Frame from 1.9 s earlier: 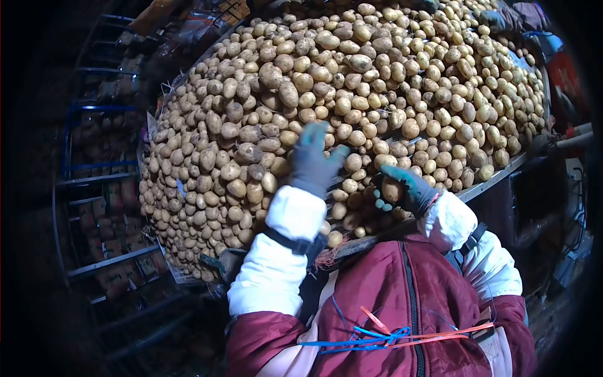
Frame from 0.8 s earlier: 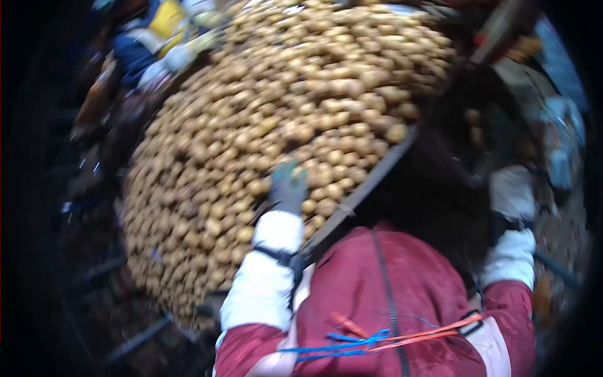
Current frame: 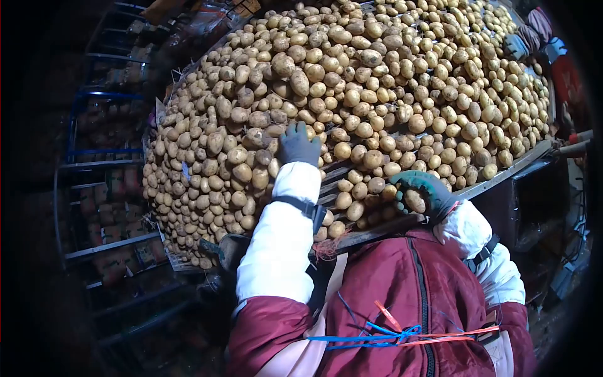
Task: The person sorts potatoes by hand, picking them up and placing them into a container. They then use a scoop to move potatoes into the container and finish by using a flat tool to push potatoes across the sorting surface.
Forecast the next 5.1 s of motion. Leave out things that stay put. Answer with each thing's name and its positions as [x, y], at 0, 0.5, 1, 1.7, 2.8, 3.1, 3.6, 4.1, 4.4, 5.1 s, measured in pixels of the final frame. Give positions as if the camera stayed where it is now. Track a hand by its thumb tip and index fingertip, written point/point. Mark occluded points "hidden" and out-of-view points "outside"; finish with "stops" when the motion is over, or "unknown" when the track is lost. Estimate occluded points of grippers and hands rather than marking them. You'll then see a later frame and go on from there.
tan oval potato: [415, 201] [402, 202] [439, 191] [542, 224] hidden hidden hidden hidden hidden hidden
yellow round potato: hidden [383, 186] [429, 167] [550, 203] hidden hidden hidden hidden hidden hidden
tan round potato: hidden [357, 153] [396, 167] [537, 200] hidden hidden hidden hidden hidden hidden
left hand: [318, 138]/[304, 123] [368, 170]/[362, 154] [388, 155]/[399, 171] [425, 170]/[420, 165] [407, 141]/[400, 132] [424, 140]/[417, 109] [418, 143]/[420, 116] stops
right hand: [405, 191]/[395, 185] [388, 189]/[378, 182] [444, 169]/[423, 164] [556, 199]/[541, 186] [428, 189]/[418, 187] [475, 183]/[463, 190] [512, 284]/[507, 292] [507, 173]/[507, 163] [485, 158]/[485, 149] [505, 278]/[505, 270]

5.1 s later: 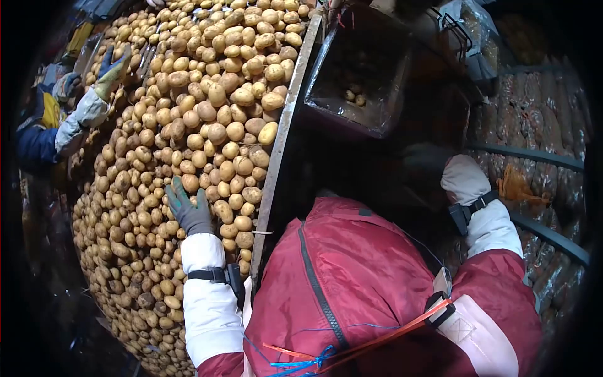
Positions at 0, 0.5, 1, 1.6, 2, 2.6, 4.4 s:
large round potato: hidden hidden hidden hidden [180, 292] [239, 247] hidden
left hand: [200, 191]/[176, 176] [214, 208]/[188, 198] [184, 303]/[175, 320] [189, 267]/[165, 271] [190, 290]/[174, 291] [203, 254]/[182, 248] [397, 176]/[384, 135]
right hand: [407, 164]/[399, 159] [237, 194]/[237, 198] [238, 241]/[231, 245] [232, 266]/[232, 268] [238, 264]/[233, 261] [239, 255]/[229, 249] [343, 211]/[333, 214]

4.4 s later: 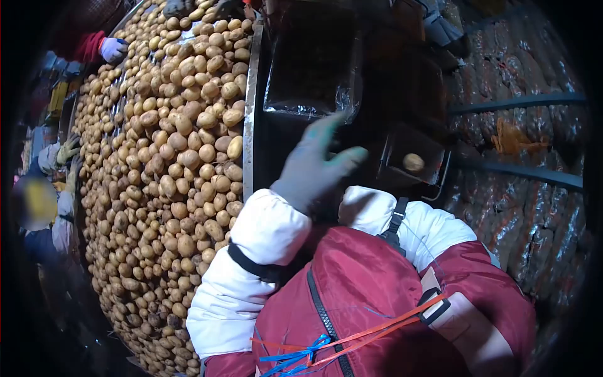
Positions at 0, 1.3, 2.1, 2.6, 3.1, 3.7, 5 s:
yellow round potato: hidden hidden [171, 293] [196, 266] [223, 240] [228, 238] [446, 108]
tan oval potato: hidden hidden hidden hidden hidden [163, 272] [436, 87]
left hand: [353, 154]/[332, 118] [186, 260]/[169, 269] [173, 288]/[166, 289] [123, 269]/[111, 272] [165, 271]/[159, 270] [170, 268]/[156, 271] [188, 233]/[168, 226]
right hand: [321, 204]/[314, 210] [233, 108]/[226, 111] [182, 266]/[191, 268] [194, 272]/[194, 275] [227, 254]/[208, 245] [221, 246]/[210, 241] [446, 84]/[445, 87]

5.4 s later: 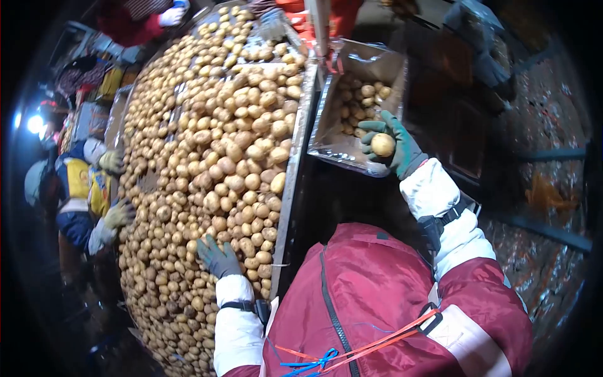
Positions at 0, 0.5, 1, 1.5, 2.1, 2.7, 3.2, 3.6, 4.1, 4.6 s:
yellow round potato: [383, 144] [260, 189] hidden hidden hidden hidden hidden hidden hidden hidden
blemished brown potato: hidden hidden hidden [184, 201] [209, 230] [223, 236] [246, 244] [353, 139] hidden hidden
large tan potato: hidden hidden hidden hidden hidden [147, 226] [220, 233] [337, 118] hidden hidden
left hand: [226, 245]/[207, 236] [211, 256]/[190, 249] [209, 203]/[195, 192] [188, 206]/[181, 199] [171, 211]/[168, 210] [137, 221]/[139, 215] [203, 237]/[207, 215] [212, 266]/[215, 255] [217, 218]/[204, 214] [158, 231]/[152, 230]
right hand: [387, 112]/[363, 126] [255, 180]/[250, 179] [270, 143]/[269, 138] [194, 204]/[198, 212] [203, 227]/[200, 226] [209, 225]/[208, 230] [217, 227]/[223, 232] [338, 109]/[338, 95] [243, 198]/[245, 202] [228, 222]/[228, 226]

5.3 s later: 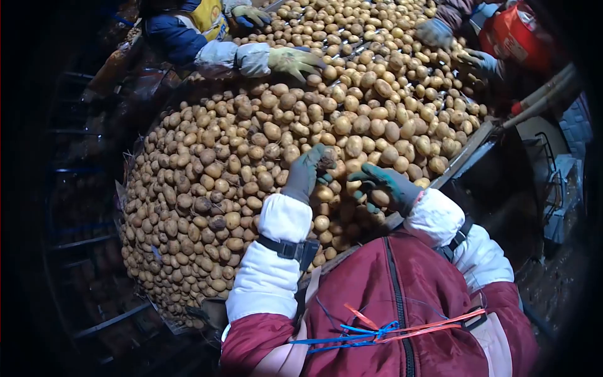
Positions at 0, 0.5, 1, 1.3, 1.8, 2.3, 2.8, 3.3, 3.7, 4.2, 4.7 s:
brown oval potato: [379, 198] [390, 213] [383, 204] [383, 204] [488, 182] hidden hidden hidden hidden hidden hidden
dark blemished potato: [326, 160] [368, 196] [373, 185] [369, 182] [482, 164] hidden hidden hidden hidden hidden hidden
brown oval potato: hidden hidden hidden hidden hidden [307, 148] [382, 191] [383, 190] [442, 199] hidden hidden
large pale potato: hidden hidden hidden hidden hidden hidden [270, 128] [321, 155] [430, 179] hidden hidden
left hand: [320, 147]/[328, 150] [377, 196]/[369, 190] [363, 168]/[371, 167] [355, 166]/[368, 169] [281, 173]/[280, 164] [317, 149]/[305, 137] [280, 133]/[265, 120] [313, 164]/[324, 140] [372, 185]/[372, 170] [291, 122]/[283, 118] [319, 99]/[312, 91]
right hand: [368, 166]/[354, 182] [378, 182]/[367, 191] [370, 189]/[369, 169] [371, 175]/[369, 174] [490, 160]/[481, 155] [393, 156]/[381, 160] [371, 176]/[363, 179] [374, 154]/[356, 174] [439, 164]/[425, 176] [493, 171]/[488, 164] [396, 142]/[387, 144]

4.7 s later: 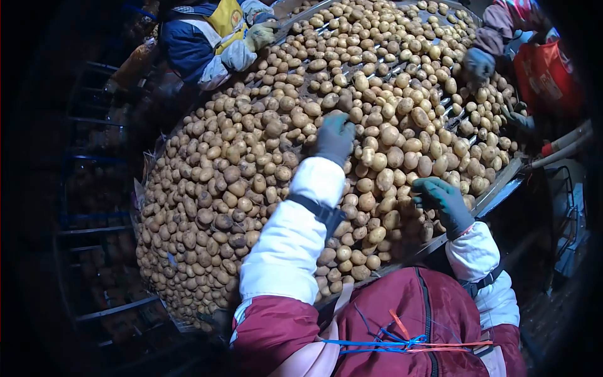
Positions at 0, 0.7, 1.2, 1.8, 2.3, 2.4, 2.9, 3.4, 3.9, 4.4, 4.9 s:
large tan potato: hidden [274, 127] [304, 131] [460, 203] hidden hidden hidden hidden hidden hidden hidden
brown round potato: hidden [256, 133] [295, 154] [440, 220] hidden hidden hidden hidden hidden hidden hidden
left hand: [354, 126]/[346, 115] [257, 116]/[260, 117] [292, 128]/[305, 126] [455, 201]/[460, 195] [464, 182]/[460, 162] [407, 153]/[400, 135] [342, 184]/[341, 179] [313, 141]/[317, 127] [348, 120]/[344, 113] [389, 171]/[386, 167] [327, 145]/[329, 137]
right hand: [429, 184]/[419, 183] [429, 190]/[418, 191] [421, 196]/[410, 197] [447, 252]/[436, 254] [451, 261]/[442, 258] [449, 253]/[440, 253] [419, 223]/[409, 221] [416, 207]/[405, 209] [414, 207]/[403, 209] [420, 172]/[396, 186] [406, 191]/[399, 209]

